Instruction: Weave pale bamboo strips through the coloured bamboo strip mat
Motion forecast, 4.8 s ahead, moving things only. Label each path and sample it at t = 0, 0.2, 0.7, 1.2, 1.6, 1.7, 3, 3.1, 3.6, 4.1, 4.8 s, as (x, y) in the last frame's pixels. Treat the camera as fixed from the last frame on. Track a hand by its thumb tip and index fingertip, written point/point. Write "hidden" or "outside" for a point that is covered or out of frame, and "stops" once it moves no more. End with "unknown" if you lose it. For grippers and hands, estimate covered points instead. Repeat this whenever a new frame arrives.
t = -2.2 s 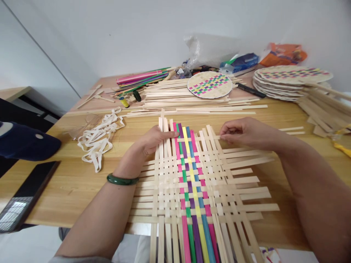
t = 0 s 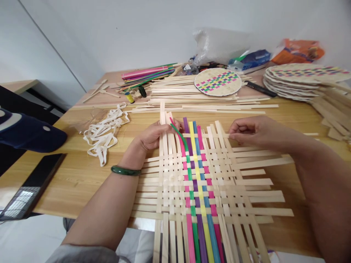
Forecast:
left hand: (175, 134)/(177, 129) (176, 133)/(178, 129) (184, 133)/(184, 128) (184, 131)/(183, 130) (179, 132)/(179, 131) (177, 133)/(178, 129) (174, 131)/(174, 130) (174, 131)/(174, 130) (177, 133)/(176, 132) (168, 131)/(170, 128) (169, 131)/(170, 127)
right hand: (227, 139)/(234, 140) (227, 136)/(233, 138) (223, 136)/(228, 138) (227, 135)/(232, 137) (224, 137)/(229, 139) (224, 137)/(229, 140) (221, 136)/(225, 138) (221, 136)/(224, 138) (221, 137)/(224, 138) (220, 137)/(228, 139) (221, 136)/(223, 138)

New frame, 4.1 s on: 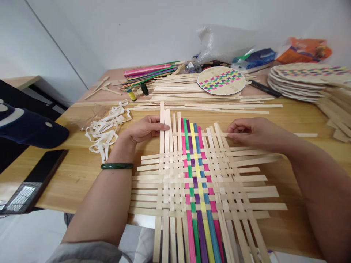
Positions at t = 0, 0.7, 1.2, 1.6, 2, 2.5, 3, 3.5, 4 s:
pale bamboo weaving strip: (227, 134) (224, 135) (223, 136) (223, 135) (223, 134) (222, 135) (220, 136) (217, 136) (222, 136)
left hand: (171, 129)/(172, 126) (171, 129)/(172, 125) (174, 134)/(171, 132) (171, 132)/(170, 130) (170, 131)/(172, 130) (172, 133)/(173, 129) (169, 128)/(168, 130) (165, 133)/(166, 129) (168, 129)/(165, 128)
right hand: (223, 137)/(231, 138) (224, 136)/(226, 137) (223, 137)/(226, 138) (223, 137)/(226, 138) (222, 135)/(226, 137) (222, 136)/(226, 138) (218, 138)/(223, 139) (218, 137)/(221, 139) (225, 134)/(226, 137)

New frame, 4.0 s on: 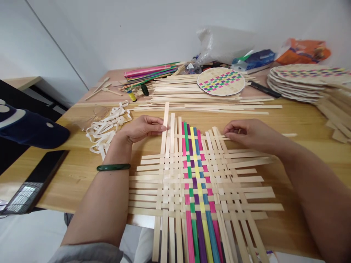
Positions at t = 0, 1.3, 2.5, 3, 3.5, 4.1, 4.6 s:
pale bamboo weaving strip: (222, 137) (218, 138) (200, 142) (196, 142) (197, 145) stops
left hand: (168, 130)/(165, 129) (169, 134)/(168, 122) (191, 157)/(170, 142) (186, 154)/(171, 143) (191, 158)/(175, 145) stops
right hand: (225, 135)/(226, 137) (227, 138)/(225, 140) (212, 140)/(209, 139) (211, 144)/(208, 138) (211, 145)/(205, 140) (212, 146)/(204, 142) (213, 147)/(201, 138)

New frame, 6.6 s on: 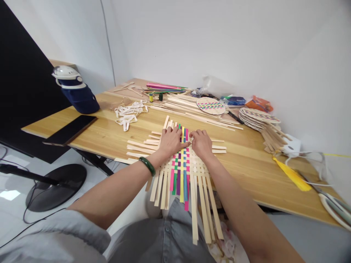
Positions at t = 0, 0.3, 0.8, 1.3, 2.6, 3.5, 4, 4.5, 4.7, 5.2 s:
pale bamboo weaving strip: (187, 137) (187, 139) (187, 139) (186, 139) (186, 139) (191, 138) (193, 138) (193, 139) stops
left hand: (190, 141)/(180, 136) (190, 142)/(181, 137) (177, 139)/(172, 134) (180, 141)/(171, 135) (173, 138)/(171, 135) (192, 142)/(193, 138) stops
right hand: (195, 139)/(189, 138) (195, 139)/(189, 138) (196, 139)/(190, 138) (192, 136)/(188, 129) (191, 139)/(185, 135) (204, 142)/(199, 139) (204, 142)/(198, 139) (203, 142)/(196, 139) stops

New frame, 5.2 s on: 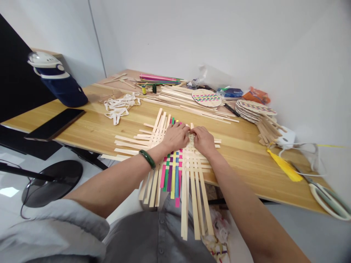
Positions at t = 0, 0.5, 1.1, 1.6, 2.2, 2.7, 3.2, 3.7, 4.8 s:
pale bamboo weaving strip: (188, 134) (187, 135) (186, 135) (184, 135) (183, 135) stops
left hand: (187, 136)/(188, 131) (187, 138)/(189, 132) (184, 135)/(188, 127) (174, 137)/(173, 133) (179, 137)/(173, 132) (168, 130)/(166, 124) (166, 137)/(160, 128) (173, 138)/(163, 131) (179, 139)/(170, 132)

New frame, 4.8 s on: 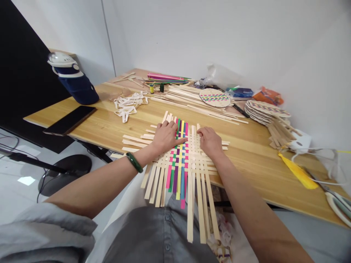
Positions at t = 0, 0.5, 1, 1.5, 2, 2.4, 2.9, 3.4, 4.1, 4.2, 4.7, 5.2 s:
left hand: (186, 139)/(177, 132) (187, 139)/(176, 131) (186, 138)/(176, 131) (186, 138)/(176, 131) (180, 140)/(172, 131) (181, 141)/(175, 132) (183, 140)/(176, 132) (183, 139)/(176, 132) (157, 133)/(160, 131) (159, 132)/(162, 130) (175, 138)/(174, 132) (179, 136)/(178, 133)
right hand: (202, 136)/(196, 135) (196, 133)/(190, 129) (189, 138)/(181, 133) (189, 139)/(180, 133) (189, 137)/(181, 132) (186, 137)/(181, 132) (186, 137)/(180, 133) (187, 137)/(180, 133) (188, 136)/(180, 133) (188, 136)/(180, 133) (190, 135)/(181, 129) (204, 140)/(197, 137)

